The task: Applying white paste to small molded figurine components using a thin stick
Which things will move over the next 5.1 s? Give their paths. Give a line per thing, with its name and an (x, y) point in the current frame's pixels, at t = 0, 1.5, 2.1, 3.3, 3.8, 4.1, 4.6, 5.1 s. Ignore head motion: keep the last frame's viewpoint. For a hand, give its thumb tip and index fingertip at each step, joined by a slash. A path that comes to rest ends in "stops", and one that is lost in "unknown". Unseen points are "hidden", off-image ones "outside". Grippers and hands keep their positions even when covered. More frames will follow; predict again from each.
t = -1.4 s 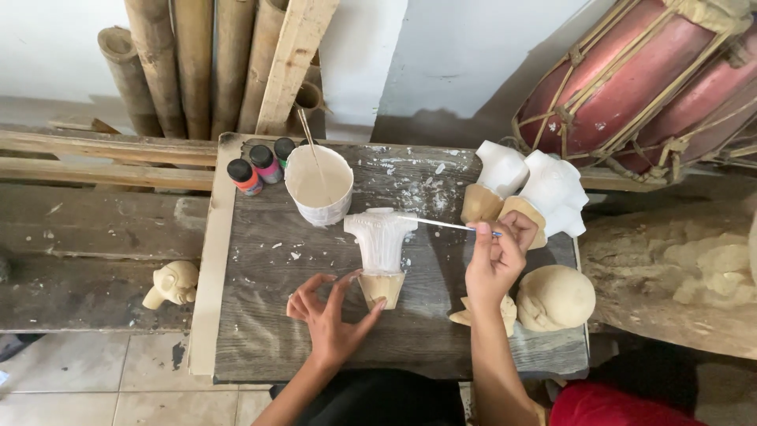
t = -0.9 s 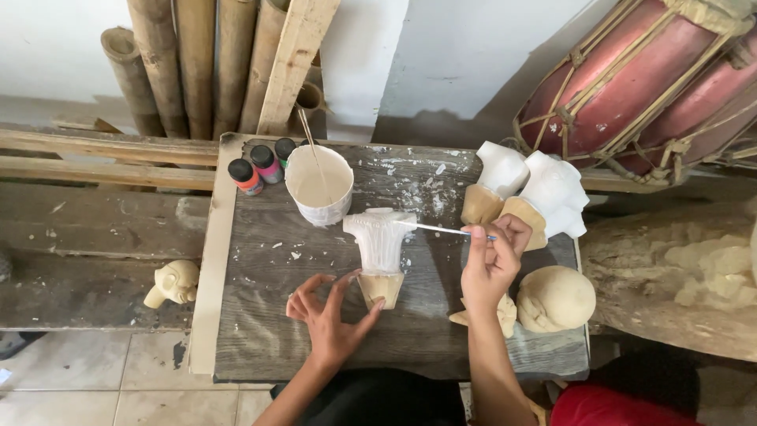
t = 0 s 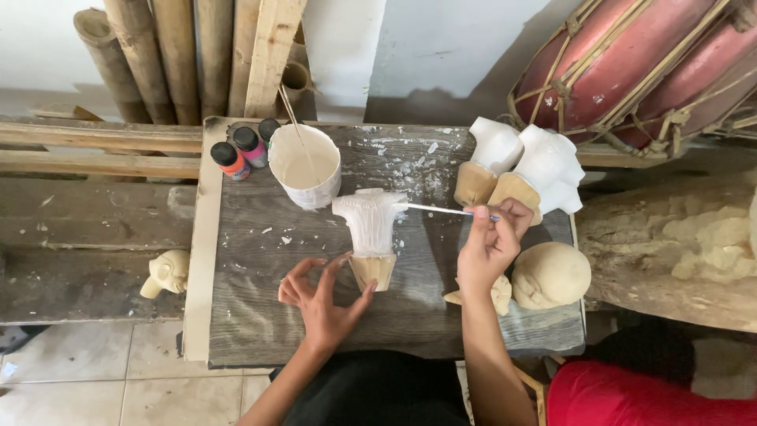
thin white stick with blue end: (446, 211) (449, 219) (448, 226) (410, 252) (395, 249) (405, 248) (400, 244) (398, 249)
right hand: (483, 208)/(467, 208) (481, 215)/(474, 217) (480, 222)/(472, 226) (446, 235)/(439, 246) (418, 233)/(415, 242) (430, 232)/(430, 242) (418, 229)/(418, 243) (423, 233)/(422, 243)

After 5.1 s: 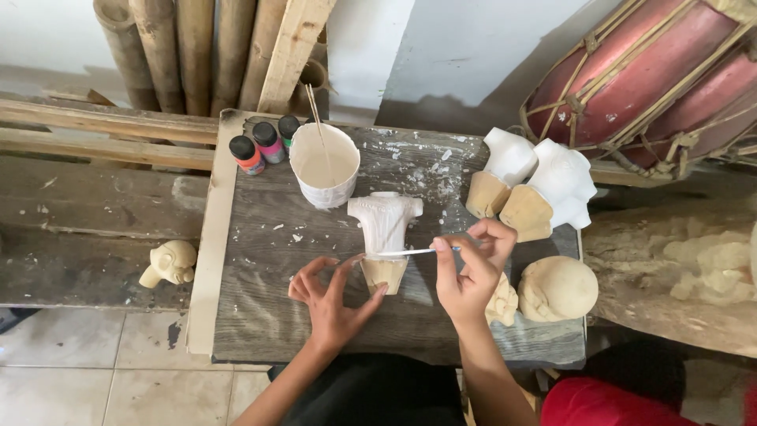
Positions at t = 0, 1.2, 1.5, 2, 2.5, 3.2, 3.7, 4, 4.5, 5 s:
thin white stick with blue end: (414, 252) (451, 253) (453, 252) (453, 256) (448, 259) (428, 245) (414, 223) (415, 222) (421, 229) (427, 234)
right hand: (440, 237)/(438, 247) (485, 239)/(477, 248) (488, 239)/(478, 247) (483, 241)/(473, 252) (480, 246)/(471, 258) (452, 227)/(454, 245) (437, 208)/(439, 224) (440, 208)/(440, 223) (442, 202)/(442, 221) (452, 212)/(450, 230)

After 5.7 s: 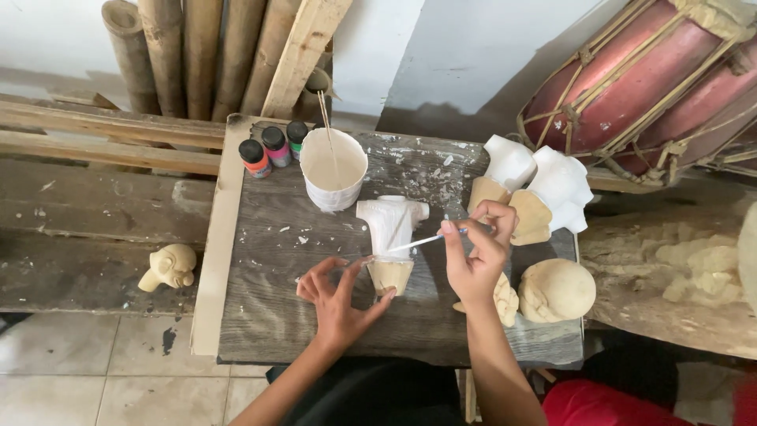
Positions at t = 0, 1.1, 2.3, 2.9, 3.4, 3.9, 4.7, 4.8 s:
thin white stick with blue end: (426, 240) (422, 239) (444, 224) (466, 238) (465, 226) (468, 210) (338, 163) (335, 168)
left hand: (392, 296)/(368, 265) (399, 301)/(372, 265) (395, 300)/(372, 263) (395, 301)/(370, 263) (395, 299)/(369, 266) (398, 300)/(370, 262) (354, 232)/(316, 202) (352, 232)/(316, 203)
right hand: (446, 221)/(445, 235) (439, 221)/(438, 234) (470, 216)/(466, 223) (508, 234)/(488, 241) (509, 227)/(493, 224) (521, 205)/(505, 209) (337, 164)/(338, 166) (336, 168)/(336, 171)

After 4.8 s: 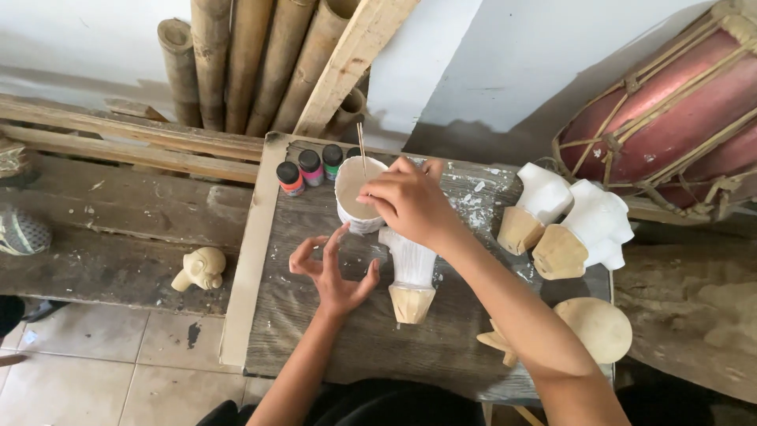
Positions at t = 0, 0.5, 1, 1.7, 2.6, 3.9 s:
thin white stick with blue end: (367, 196) (420, 195) (473, 239) (471, 256) (473, 259) (475, 271)
left hand: (379, 258)/(346, 228) (376, 257)/(344, 228) (366, 259)/(342, 228) (379, 272)/(355, 232) (406, 296)/(366, 243) (412, 312)/(391, 291)
right hand: (367, 197)/(367, 200) (455, 180)/(443, 189) (526, 224)/(506, 236) (509, 243)/(494, 255) (513, 249)/(496, 257) (516, 269)/(498, 275)

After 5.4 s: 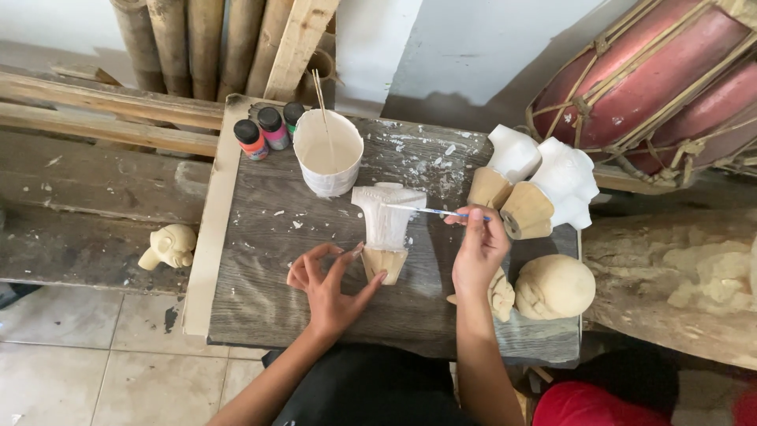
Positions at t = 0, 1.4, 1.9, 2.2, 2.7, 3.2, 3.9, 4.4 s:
thin white stick with blue end: (436, 212) (447, 230) (449, 219) (449, 219) (444, 220) (436, 218) (435, 232) (432, 239)
right hand: (477, 209)/(461, 214) (491, 232)/(477, 236) (493, 221)/(478, 225) (494, 222)/(481, 224) (489, 221)/(474, 225) (480, 218)/(463, 223) (476, 225)/(460, 232) (472, 228)/(457, 238)

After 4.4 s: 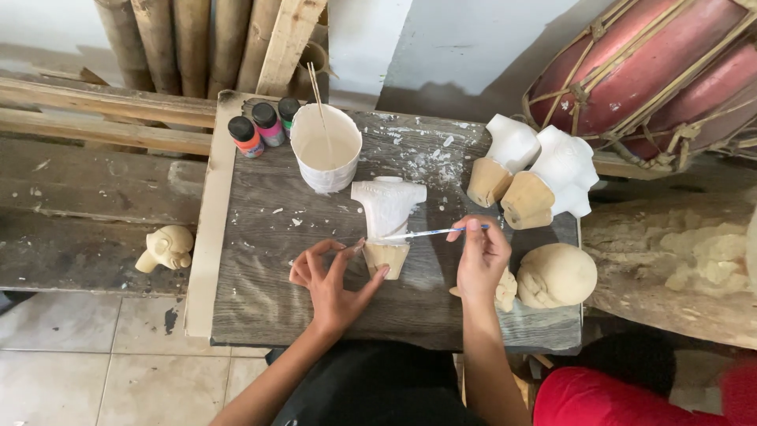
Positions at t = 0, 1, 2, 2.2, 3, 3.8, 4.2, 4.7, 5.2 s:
thin white stick with blue end: (434, 232) (435, 214) (441, 207) (443, 214) (444, 211) (440, 213) (443, 213) (444, 212) (465, 223)
left hand: (383, 269)/(360, 254) (384, 270)/(361, 253) (384, 272)/(362, 253) (383, 272)/(361, 253) (382, 272)/(360, 253) (382, 272)/(359, 257) (385, 272)/(359, 259) (386, 275)/(351, 252) (400, 275)/(354, 264)
right hand: (473, 220)/(459, 230) (478, 210)/(460, 217) (485, 200)/(467, 208) (485, 205)/(467, 214) (487, 206)/(470, 214) (484, 210)/(467, 217) (489, 208)/(471, 216) (487, 209)/(471, 216) (513, 226)/(496, 231)

